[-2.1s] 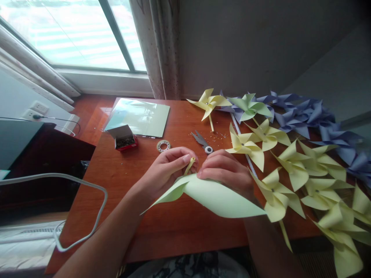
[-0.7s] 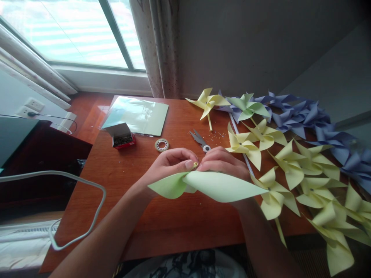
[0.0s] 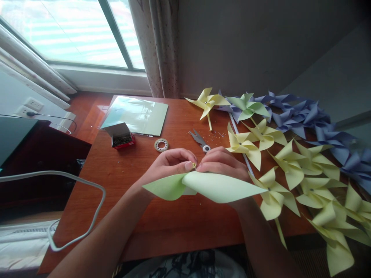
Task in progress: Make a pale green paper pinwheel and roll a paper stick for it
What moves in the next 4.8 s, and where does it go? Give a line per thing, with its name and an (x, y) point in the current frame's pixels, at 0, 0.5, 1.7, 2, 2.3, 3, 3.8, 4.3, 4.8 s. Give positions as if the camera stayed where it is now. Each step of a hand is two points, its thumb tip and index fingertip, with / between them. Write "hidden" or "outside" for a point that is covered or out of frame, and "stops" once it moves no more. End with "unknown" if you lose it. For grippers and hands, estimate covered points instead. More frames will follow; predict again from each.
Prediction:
pale green paper pinwheel: (202, 185) (203, 194) (204, 189) (204, 186) (204, 185) (204, 184) (204, 186) (203, 184) (202, 193)
rolled yellow paper stick: (193, 166) (194, 172) (194, 164) (194, 162) (195, 162) (196, 165) (195, 166) (195, 168) (193, 174)
left hand: (195, 166)/(194, 167) (197, 174)/(196, 173) (196, 166)/(196, 164) (196, 165)/(196, 162) (196, 166)/(197, 161) (196, 169)/(198, 165) (196, 167)/(196, 166) (197, 170)/(197, 169) (196, 175)/(194, 177)
right hand: (202, 172)/(195, 175) (202, 180)/(196, 181) (202, 177)/(197, 177) (204, 174)/(197, 175) (202, 172)/(196, 173) (203, 171)/(197, 173) (201, 172)/(196, 175) (199, 174)/(198, 175) (201, 179)/(196, 184)

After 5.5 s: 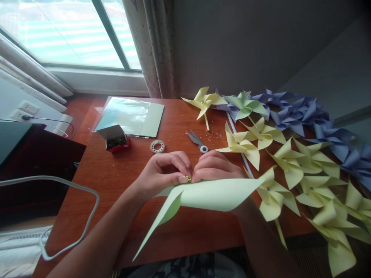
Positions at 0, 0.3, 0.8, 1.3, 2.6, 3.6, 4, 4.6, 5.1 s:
pale green paper pinwheel: (197, 195) (197, 195) (197, 192) (197, 200) (197, 202) (198, 203) (197, 203) (201, 155) (205, 144)
left hand: (190, 181)/(189, 181) (190, 181)/(189, 180) (191, 181)/(190, 178) (190, 177)/(191, 180) (188, 187)/(188, 186) (190, 182)/(190, 182) (189, 182)/(191, 182) (191, 176)/(196, 170) (196, 168)/(194, 168)
right hand: (194, 184)/(192, 188) (194, 183)/(193, 187) (195, 179)/(194, 183) (196, 183)/(192, 186) (195, 187)/(191, 189) (197, 186)/(191, 187) (197, 186)/(192, 188) (208, 157)/(211, 150) (213, 151)/(213, 145)

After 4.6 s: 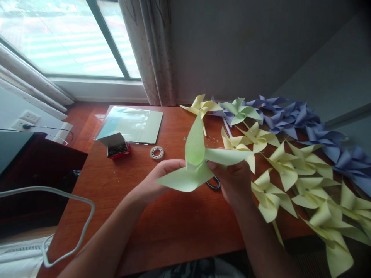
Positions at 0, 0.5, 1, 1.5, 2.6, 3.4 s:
pale green paper pinwheel: (198, 161) (202, 150) (194, 141) (200, 138) (197, 145) (188, 151)
rolled yellow paper stick: hidden hidden (190, 166) (195, 165) (193, 173) hidden
left hand: (190, 181)/(194, 175) (194, 173)/(192, 173) (194, 167)/(197, 167) (197, 170)/(196, 176) (196, 168)/(190, 176) (198, 173)/(194, 176)
right hand: (205, 162)/(208, 156) (209, 156)/(209, 151) (193, 160)/(196, 168) (197, 157)/(194, 160) (194, 169)/(193, 180) (188, 172)/(181, 176)

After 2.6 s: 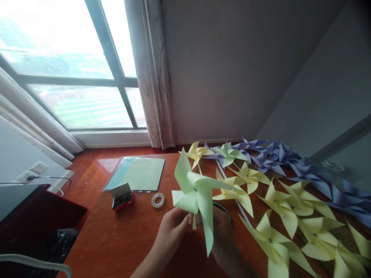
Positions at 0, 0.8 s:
pale green paper pinwheel: (196, 191) (189, 198)
right hand: (194, 215)/(194, 228) (189, 219)/(184, 224)

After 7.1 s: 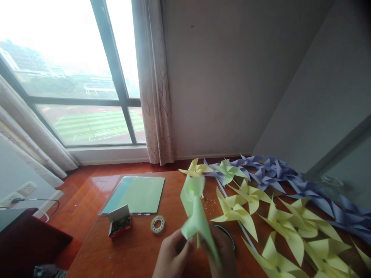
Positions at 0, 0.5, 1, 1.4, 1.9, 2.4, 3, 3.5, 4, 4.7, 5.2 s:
pale green paper pinwheel: (197, 208) (201, 204) (194, 200) (196, 200) (255, 167) (253, 161) (255, 167) stops
rolled yellow paper stick: (198, 240) (198, 233) (193, 226) hidden hidden hidden hidden hidden hidden hidden hidden
left hand: (198, 239)/(197, 247) (199, 238)/(200, 244) (196, 236)/(195, 238) (201, 244)/(195, 240) (204, 244)/(201, 246) (202, 244)/(201, 246) (204, 246)/(203, 248) (195, 247)/(200, 250) (193, 249)/(200, 250) (160, 217)/(161, 214) (158, 214)/(160, 210)
right hand: (198, 232)/(195, 241) (199, 226)/(199, 240) (194, 225)/(193, 228) (195, 226)/(193, 225) (264, 185)/(262, 184) (260, 173)/(264, 170) (258, 185)/(256, 184) (197, 224)/(192, 233) (198, 228)/(190, 227) (197, 232)/(190, 228) (195, 236)/(188, 235)

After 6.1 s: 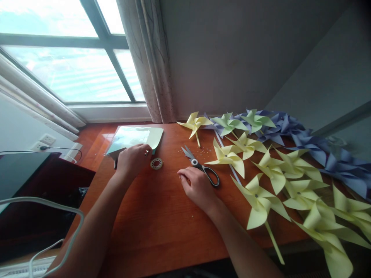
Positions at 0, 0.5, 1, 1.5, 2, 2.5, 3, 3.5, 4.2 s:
pale green paper sheet: (143, 137) (144, 133) (180, 183) (155, 200) (155, 202) (155, 205) (165, 206) (165, 206) (168, 204)
black-handled scissors: (195, 162) (195, 162) (195, 162) (195, 162) (195, 162) (191, 168) (188, 172) (156, 181) (136, 188)
left hand: (150, 151)/(149, 154) (152, 142)/(153, 144) (175, 227)/(183, 220) (150, 236)/(155, 231) (142, 239)/(146, 232) (152, 242)/(161, 238) (181, 234)/(185, 213) (163, 198)/(163, 187) (132, 195)/(129, 194)
right hand: (182, 176)/(176, 176) (182, 176)/(176, 176) (194, 165)/(193, 158) (204, 213)/(197, 212) (205, 185)/(206, 175) (199, 187)/(202, 181) (197, 195)/(200, 187) (174, 226)/(173, 209) (176, 230)/(172, 219)

